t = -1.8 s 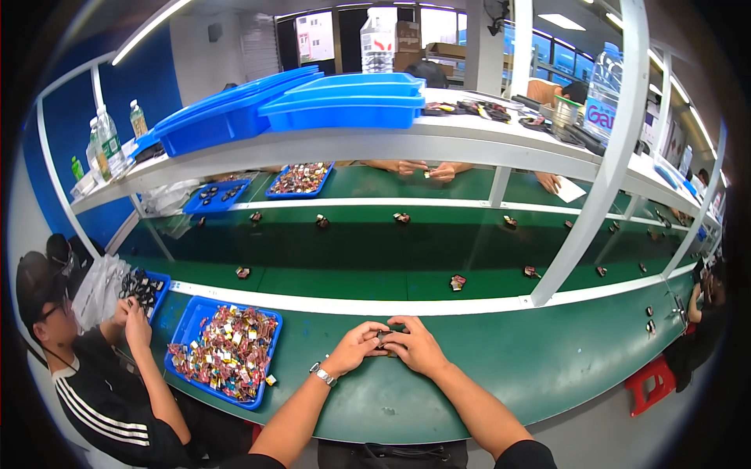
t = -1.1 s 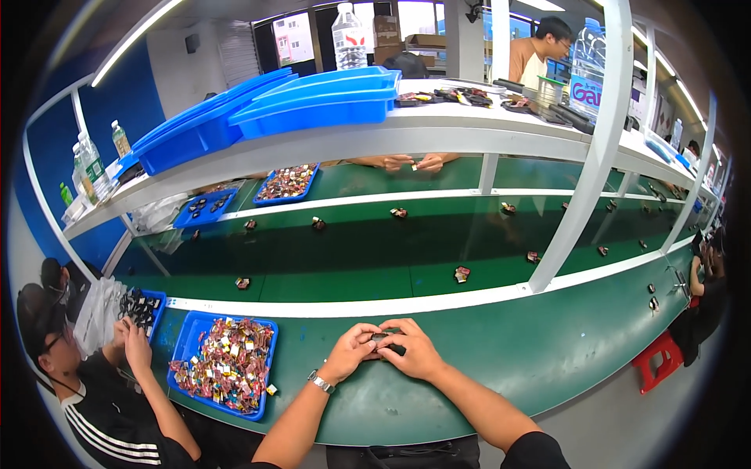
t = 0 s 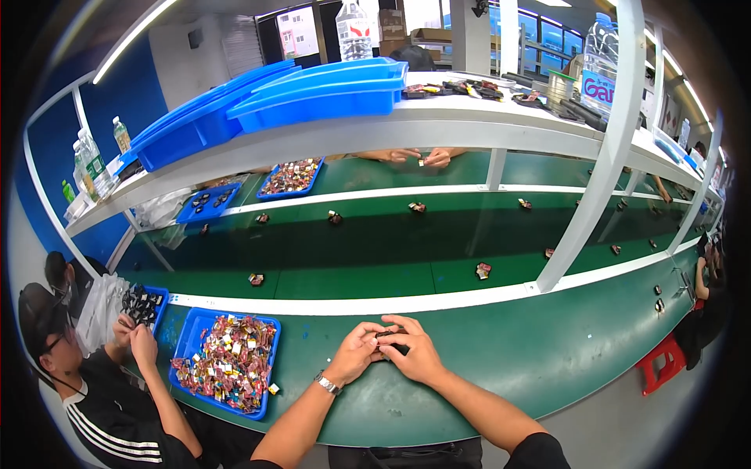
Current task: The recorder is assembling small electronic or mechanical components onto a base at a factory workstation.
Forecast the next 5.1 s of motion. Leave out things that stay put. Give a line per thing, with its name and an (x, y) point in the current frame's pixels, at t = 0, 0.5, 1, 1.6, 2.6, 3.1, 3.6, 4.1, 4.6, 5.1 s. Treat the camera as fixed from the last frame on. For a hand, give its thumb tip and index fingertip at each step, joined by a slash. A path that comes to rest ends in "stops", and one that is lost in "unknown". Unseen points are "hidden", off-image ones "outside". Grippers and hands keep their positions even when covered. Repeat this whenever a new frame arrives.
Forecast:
small black housing with wired circuit board: (383, 341) (404, 340) (370, 350) (361, 348) (382, 351) (413, 300) (472, 292) stops
small black housing with wired circuit board: (256, 279) (256, 279) (256, 279) (256, 279) (256, 279) (256, 279) (293, 285) (356, 341) (364, 363) (378, 356)
left hand: (376, 338)/(382, 330) (374, 339)/(379, 329) (378, 336)/(384, 327) (381, 335)/(387, 326) (386, 339)/(388, 329) (375, 326)/(371, 313) (311, 284)/(291, 276) (377, 335)/(371, 304) (387, 349)/(395, 327) (388, 343)/(397, 331)
right hand: (383, 349)/(379, 339) (384, 348)/(379, 339) (395, 341)/(390, 335) (389, 342)/(390, 334) (392, 337)/(392, 329) (423, 287)/(427, 281) (441, 316)/(440, 306) (405, 331)/(400, 320) (401, 351)/(395, 336) (401, 351)/(400, 343)

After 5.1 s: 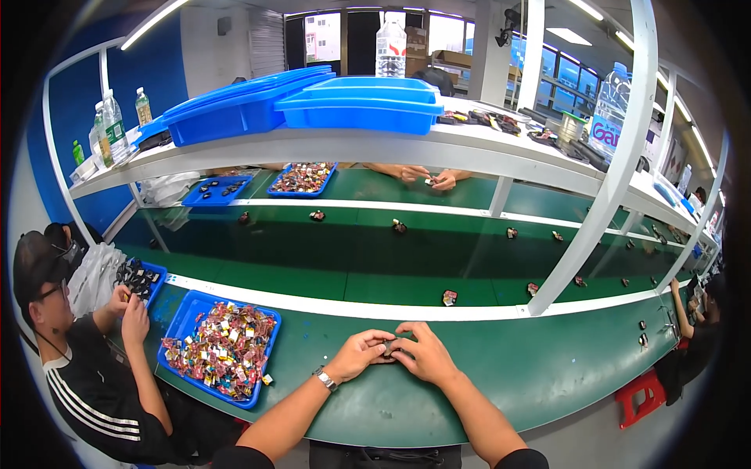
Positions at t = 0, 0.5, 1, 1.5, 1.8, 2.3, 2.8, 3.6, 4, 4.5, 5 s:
small black housing with wired circuit board: (390, 348) (390, 349) (392, 353) (393, 348) (392, 347) (386, 345) (395, 344) (374, 347) stops

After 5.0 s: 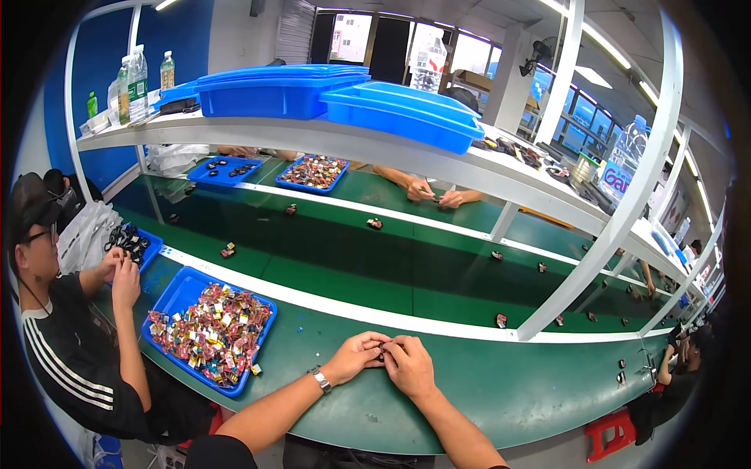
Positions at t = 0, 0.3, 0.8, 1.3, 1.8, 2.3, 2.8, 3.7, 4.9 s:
small black housing with wired circuit board: (384, 352) (384, 352) (382, 349) (385, 349) (382, 348) (414, 308) (462, 316) stops
small black housing with wired circuit board: (228, 251) (228, 251) (228, 251) (228, 251) (228, 251) (228, 251) (284, 285) (399, 340) (390, 346)
left hand: (379, 349)/(389, 341) (379, 350)/(388, 341) (381, 348)/(387, 341) (379, 350)/(384, 343) (376, 348)/(382, 338) (311, 276)/(306, 265) (257, 260)/(255, 252) (382, 347)/(390, 321) (375, 353)/(384, 339)
right hand: (388, 353)/(387, 346) (388, 354)/(387, 347) (387, 350)/(388, 346) (388, 349)/(392, 340) (387, 348)/(389, 339) (421, 311)/(426, 302) (422, 351)/(424, 342) (392, 345)/(392, 333) (383, 355)/(383, 349)

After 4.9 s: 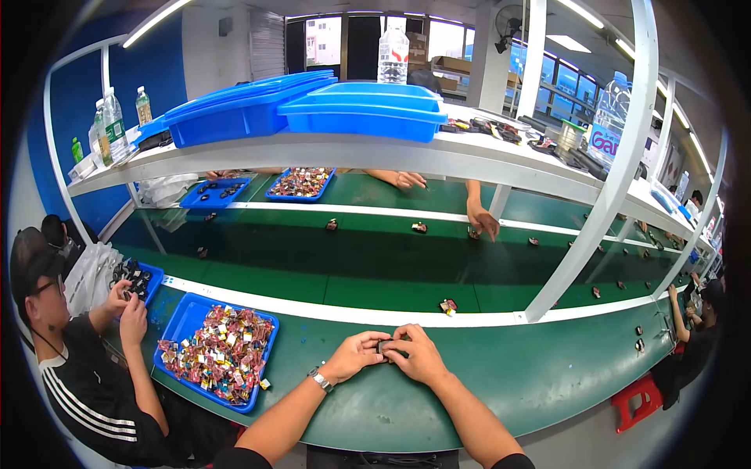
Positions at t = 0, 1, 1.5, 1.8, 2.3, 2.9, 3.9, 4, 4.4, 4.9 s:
small black housing with wired circuit board: (383, 348) (401, 350) (390, 344) (385, 345) (384, 348) (391, 343) (377, 333) (379, 333) (369, 331) (392, 340)
left hand: (381, 354)/(388, 338) (373, 350)/(379, 338) (373, 346)/(381, 337) (370, 347)/(378, 337) (358, 343)/(363, 332) (358, 339)/(366, 328) (347, 340)/(351, 324) (350, 339)/(354, 322) (347, 337)/(349, 321) (366, 350)/(373, 340)
right hand: (389, 354)/(387, 349) (384, 356)/(383, 354) (382, 354)/(381, 347) (379, 353)/(378, 346) (369, 351)/(366, 345) (369, 347)/(369, 344) (359, 347)/(360, 343) (363, 346)/(364, 344) (360, 345)/(359, 345) (381, 356)/(380, 348)

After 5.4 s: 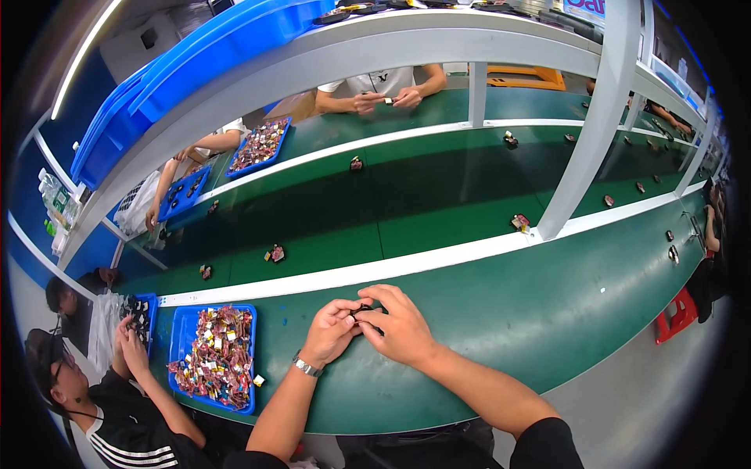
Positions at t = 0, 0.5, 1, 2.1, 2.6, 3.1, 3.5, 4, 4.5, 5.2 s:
small black housing with wired circuit board: (359, 314) (362, 313) (340, 329) (270, 353) (272, 363) (298, 356) (301, 350) (351, 241) (391, 255) (391, 255)
small black housing with wired circuit board: (277, 253) (277, 253) (277, 253) (277, 253) (277, 253) (277, 253) (277, 253) (277, 253) (344, 255) (362, 321)
left hand: (351, 318)/(356, 306) (352, 319)/(357, 305) (352, 319)/(357, 306) (360, 309)/(369, 294) (361, 305)/(367, 295) (365, 310)/(365, 295) (364, 312)/(365, 293) (346, 296)/(349, 287) (338, 291)/(342, 284) (364, 309)/(375, 293)
right hand: (367, 323)/(362, 315) (368, 323)/(363, 316) (367, 325)/(360, 318) (370, 313)/(365, 305) (370, 311)/(368, 304) (370, 307)/(370, 299) (373, 303)/(370, 295) (413, 223)/(418, 213) (353, 258)/(362, 233) (381, 325)/(370, 313)

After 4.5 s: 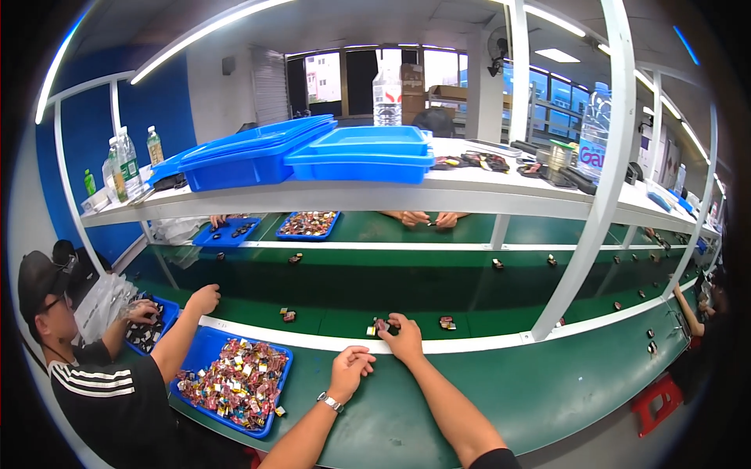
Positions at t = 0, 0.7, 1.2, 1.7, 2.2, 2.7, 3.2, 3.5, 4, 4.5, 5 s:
small black housing with wired circuit board: (383, 327) (401, 365) (386, 358) (397, 358) (403, 358) (402, 359) (401, 359) (403, 358) (392, 359) stops
left hand: (366, 356)/(369, 352) (388, 372)/(397, 363) (390, 375)/(397, 365) (390, 381)/(398, 367) (388, 377)/(397, 366) (388, 375)/(396, 366) stops
right hand: (381, 334)/(393, 316) (400, 386)/(395, 374) (400, 385)/(398, 378) (399, 385)/(397, 380) (397, 382)/(394, 375) (397, 382)/(392, 373) (396, 380)/(391, 371) (397, 381)/(393, 372) (397, 378)/(394, 368) stops

